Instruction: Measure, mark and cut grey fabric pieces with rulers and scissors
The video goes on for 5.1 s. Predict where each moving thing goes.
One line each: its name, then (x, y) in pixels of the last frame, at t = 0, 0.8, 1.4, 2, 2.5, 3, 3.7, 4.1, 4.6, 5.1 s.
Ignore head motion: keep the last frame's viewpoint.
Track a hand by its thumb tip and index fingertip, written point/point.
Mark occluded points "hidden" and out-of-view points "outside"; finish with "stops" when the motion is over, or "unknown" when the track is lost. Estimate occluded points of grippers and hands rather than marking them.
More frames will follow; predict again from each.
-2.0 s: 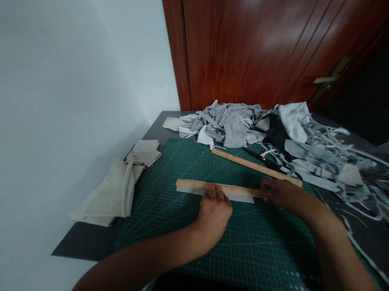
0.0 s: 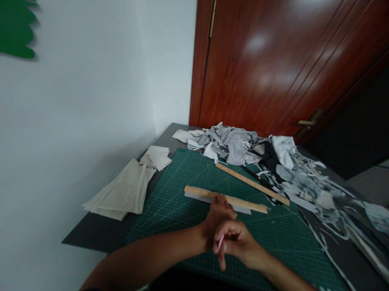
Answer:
wooden ruler: (224, 199) (225, 198) (225, 198) (222, 198) (221, 198) (219, 199) (212, 199) (217, 198) (223, 198) (224, 197)
pink tailor's chalk: (221, 241) hidden hidden (225, 193) (212, 190) (193, 185) (193, 185) hidden hidden hidden
left hand: (233, 213)/(228, 206) (231, 213)/(228, 201) (233, 214)/(229, 201) (234, 215)/(229, 199) (235, 217)/(229, 202) (235, 216)/(230, 204) (234, 218)/(232, 214) (233, 217)/(231, 207) (233, 215)/(229, 201) (235, 214)/(229, 201)
right hand: (222, 254)/(217, 243) (242, 195)/(240, 200) (239, 195)/(236, 199) (225, 192)/(223, 195) (212, 188)/(210, 193) (193, 184)/(191, 188) (193, 184)/(191, 189) (202, 186)/(200, 191) (218, 190)/(216, 195) (235, 194)/(233, 199)

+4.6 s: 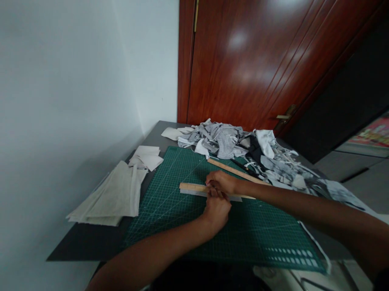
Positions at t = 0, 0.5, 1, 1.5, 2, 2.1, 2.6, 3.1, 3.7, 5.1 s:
wooden ruler: (216, 191) (217, 190) (218, 190) (218, 191) (217, 190) (217, 190) (216, 190) (217, 190) (217, 187) (222, 176)
left hand: (226, 205)/(221, 193) (228, 204)/(221, 193) (228, 204)/(220, 193) (229, 205)/(220, 193) (229, 206)/(220, 193) (229, 206)/(220, 193) (229, 205)/(219, 193) (230, 205)/(220, 197) (231, 206)/(222, 204) (233, 209)/(222, 206)
right hand: (211, 184)/(209, 189) (227, 186)/(225, 191) (235, 187)/(234, 191) (228, 165)/(227, 167) (240, 189)/(238, 185) (243, 194)/(240, 187) (245, 198)/(243, 192) (245, 198)/(245, 193) (244, 196)/(246, 192) (238, 185)/(242, 189)

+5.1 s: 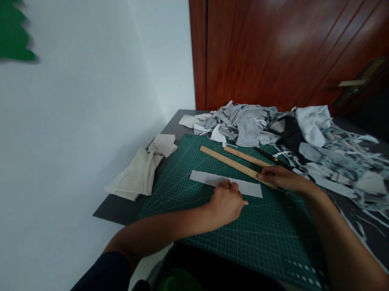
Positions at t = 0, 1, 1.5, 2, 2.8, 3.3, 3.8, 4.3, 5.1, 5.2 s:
wooden ruler: (237, 166) (236, 162) (237, 157) (247, 156) (256, 213) (255, 212) (254, 218) stops
left hand: (246, 203)/(235, 198) (248, 206)/(235, 197) (247, 203)/(235, 196) (246, 197)/(236, 193) (236, 183)/(243, 183) (230, 183)/(251, 184) (232, 183)/(249, 183) (244, 189)/(247, 185) (247, 190)/(251, 190) (248, 190)/(251, 191)
right hand: (255, 177)/(263, 182) (256, 169)/(258, 174) (260, 162)/(258, 163) (264, 174)/(260, 170) (249, 265)/(256, 237) (250, 260)/(248, 230) (257, 197)/(250, 190) (255, 198)/(247, 191) (259, 198)/(252, 191) (262, 198)/(256, 187)

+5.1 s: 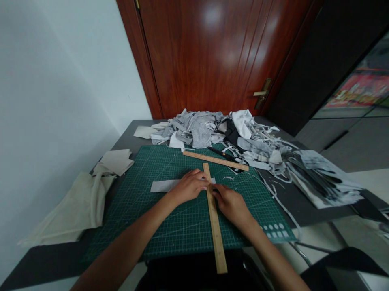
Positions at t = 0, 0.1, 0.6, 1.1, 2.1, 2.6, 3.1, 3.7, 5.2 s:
right hand: (216, 192)/(211, 188) (217, 192)/(212, 183) (210, 180)/(209, 177) (214, 173)/(214, 172) (217, 181)/(214, 183) (217, 182)/(215, 183) (217, 183)/(215, 183) (217, 184)/(215, 184) (215, 177)/(214, 177)

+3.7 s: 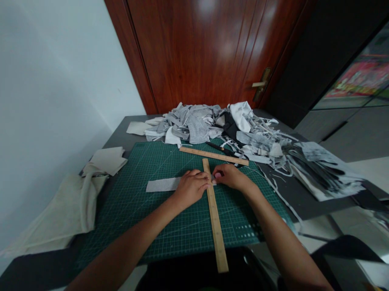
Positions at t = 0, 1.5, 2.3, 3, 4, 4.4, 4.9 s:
right hand: (216, 180)/(214, 180) (213, 173)/(212, 173) (218, 167)/(218, 166) (217, 168)/(217, 167) (213, 170)/(211, 174) stops

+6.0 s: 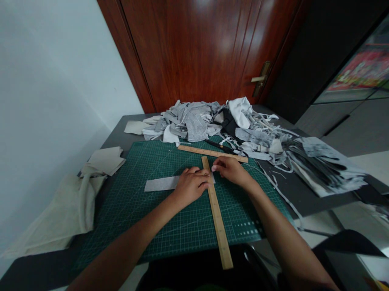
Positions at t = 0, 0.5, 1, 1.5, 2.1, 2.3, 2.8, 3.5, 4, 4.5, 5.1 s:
wooden ruler: (215, 206) (214, 206) (215, 206) (215, 206) (215, 207) (216, 207) (217, 206) (206, 207) (163, 221) (158, 222) (154, 224)
pink tailor's chalk: (214, 168) (211, 170) (214, 179) (215, 159) hidden hidden hidden hidden hidden hidden (223, 175)
left hand: (209, 184)/(210, 184) (209, 184)/(209, 184) (210, 184)/(210, 184) (210, 184)/(209, 184) (209, 185)/(211, 184) (209, 185)/(210, 185) (214, 191)/(214, 181) (215, 213)/(208, 199) (179, 218)/(174, 193) (170, 213)/(170, 193) (165, 211)/(163, 199)
right hand: (214, 169)/(212, 171) (212, 169)/(210, 172) (215, 179)/(213, 182) (213, 157)/(214, 160) (213, 178)/(210, 176) (216, 180)/(210, 178) (216, 181)/(214, 181) (215, 180)/(210, 179) (215, 180)/(210, 180) stops

